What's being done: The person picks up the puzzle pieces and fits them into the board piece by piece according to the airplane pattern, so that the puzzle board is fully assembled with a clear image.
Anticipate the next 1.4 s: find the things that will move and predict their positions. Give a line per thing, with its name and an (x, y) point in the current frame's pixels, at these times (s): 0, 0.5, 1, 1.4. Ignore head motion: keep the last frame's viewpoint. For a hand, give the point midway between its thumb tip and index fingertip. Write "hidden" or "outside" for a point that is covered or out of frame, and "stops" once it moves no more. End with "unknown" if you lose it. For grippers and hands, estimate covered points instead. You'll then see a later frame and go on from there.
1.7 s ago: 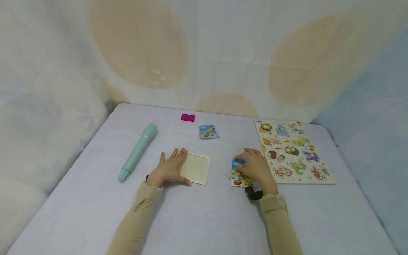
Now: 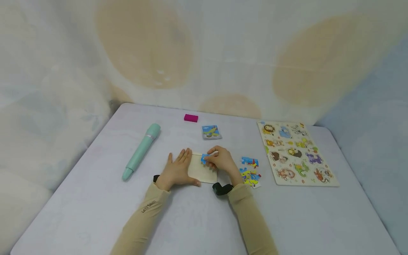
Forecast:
blue cloud corner puzzle piece: (205, 159) (195, 159) stops
right hand: (207, 157) (197, 157) (196, 156) (200, 153)

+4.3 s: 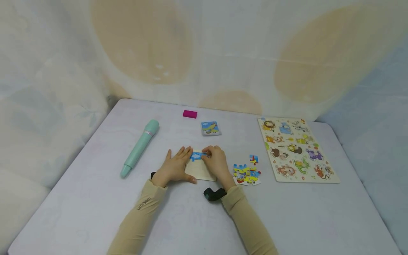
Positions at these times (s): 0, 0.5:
right hand: (203, 155) (215, 148)

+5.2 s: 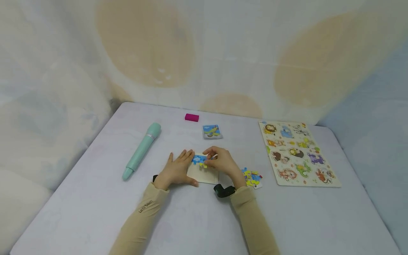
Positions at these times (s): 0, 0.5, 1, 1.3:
blue and yellow airplane nose puzzle piece: (203, 164) (194, 166) stops
right hand: (205, 159) (196, 160) stops

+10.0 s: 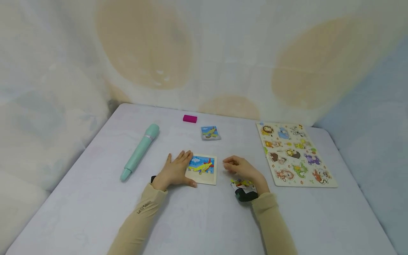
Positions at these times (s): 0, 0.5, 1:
white and red corner puzzle piece: (236, 184) (237, 184) (234, 176)
right hand: (224, 164) (234, 182) (234, 176)

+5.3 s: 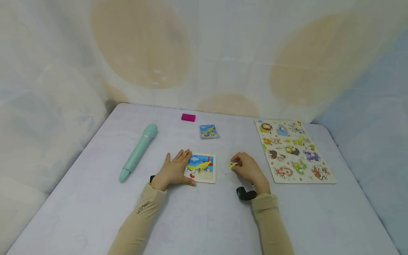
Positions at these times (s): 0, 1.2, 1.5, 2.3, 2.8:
yellow wing edge puzzle piece: hidden (226, 163) (215, 164) (201, 174) (199, 176)

